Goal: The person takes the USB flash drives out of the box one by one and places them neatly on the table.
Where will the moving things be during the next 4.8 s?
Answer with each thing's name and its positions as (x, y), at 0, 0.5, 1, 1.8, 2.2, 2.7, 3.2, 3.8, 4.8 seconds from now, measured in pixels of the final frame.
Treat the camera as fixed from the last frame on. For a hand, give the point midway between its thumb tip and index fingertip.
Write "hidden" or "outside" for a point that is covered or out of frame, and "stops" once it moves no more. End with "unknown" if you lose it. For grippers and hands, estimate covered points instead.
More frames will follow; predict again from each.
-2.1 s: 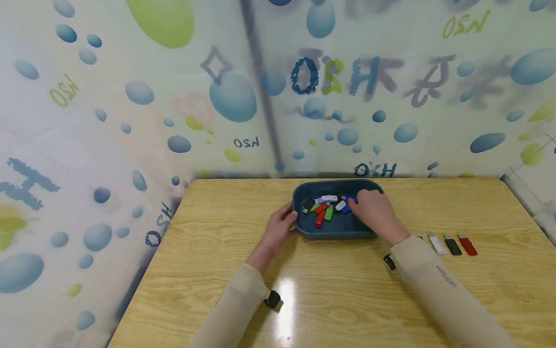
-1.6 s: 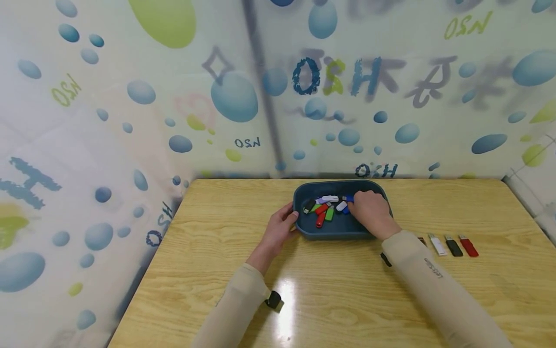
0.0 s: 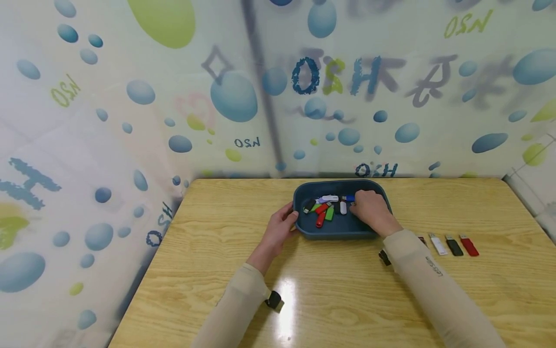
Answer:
blue USB flash drive: hidden (361, 200) (375, 197) (411, 200) (434, 204) (459, 212) (480, 223) (483, 233) hidden
right hand: (352, 210) (354, 202) (368, 200) (403, 203) (425, 207) (452, 216) (474, 228) (478, 239) (477, 246)

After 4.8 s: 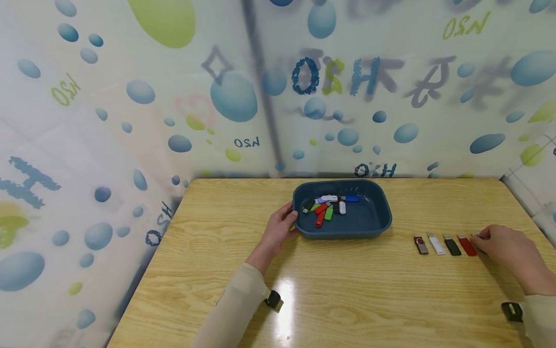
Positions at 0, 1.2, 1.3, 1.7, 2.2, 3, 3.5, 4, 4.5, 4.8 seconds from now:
white USB flash drive: (342, 207) (342, 207) (342, 207) (342, 207) (342, 207) (341, 210) (345, 207) (349, 204) (353, 201) (365, 201)
right hand: (475, 246) (382, 203) (374, 203) (354, 199) (341, 204) (339, 210) (341, 212) (342, 211) (351, 203) (362, 203)

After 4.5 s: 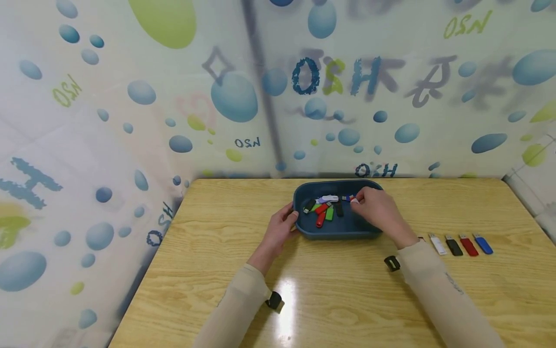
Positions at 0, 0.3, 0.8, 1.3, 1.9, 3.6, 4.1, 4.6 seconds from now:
white USB flash drive: (354, 201) (365, 201) (389, 203) (421, 205) (461, 214) hidden hidden (502, 245)
right hand: (352, 203) (363, 203) (385, 204) (417, 208) (459, 218) unknown

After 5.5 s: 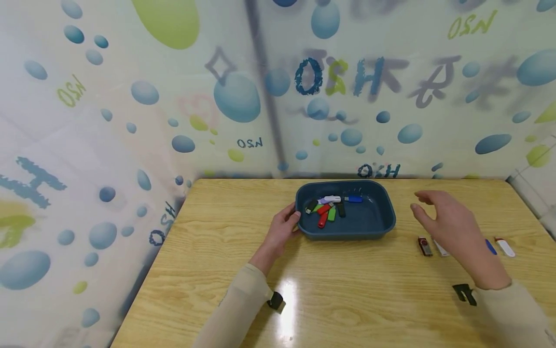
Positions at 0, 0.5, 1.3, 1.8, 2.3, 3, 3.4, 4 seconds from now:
blue USB flash drive: (354, 199) (354, 199) (354, 199) hidden hidden (354, 203) (363, 199) (391, 193)
right hand: (410, 202) (362, 201) (342, 203) (341, 203) (347, 203) (352, 205) (355, 201) (383, 196)

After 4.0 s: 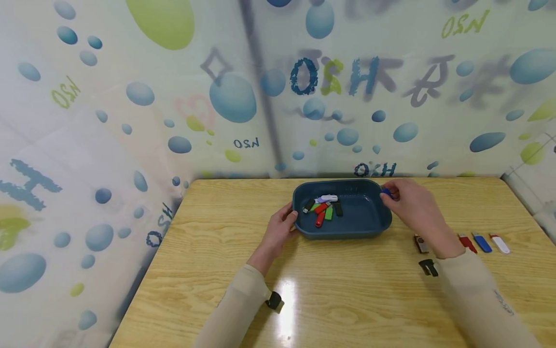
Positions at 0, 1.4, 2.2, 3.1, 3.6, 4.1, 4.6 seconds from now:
blue USB flash drive: (387, 191) (415, 209) (412, 215) (411, 222) stops
right hand: (379, 195) (408, 213) (405, 223) (403, 214) (372, 199) (343, 202) (336, 205)

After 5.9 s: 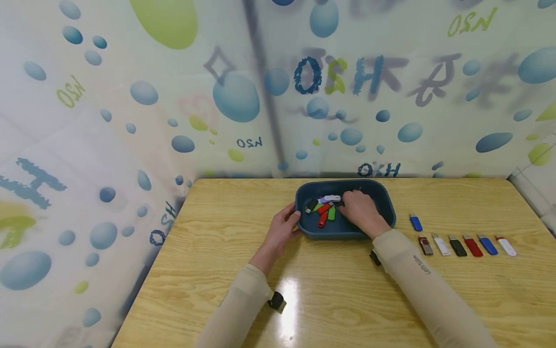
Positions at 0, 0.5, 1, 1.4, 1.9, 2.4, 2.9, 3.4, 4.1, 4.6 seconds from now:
black USB flash drive: (341, 204) (347, 203) (361, 199) (373, 198) (391, 196) (414, 199) (425, 205) (426, 212) (426, 215) (429, 223)
right hand: (339, 209) (347, 211) (356, 204) (368, 202) (386, 201) (411, 204) (423, 212) (424, 223) (425, 226) (418, 207)

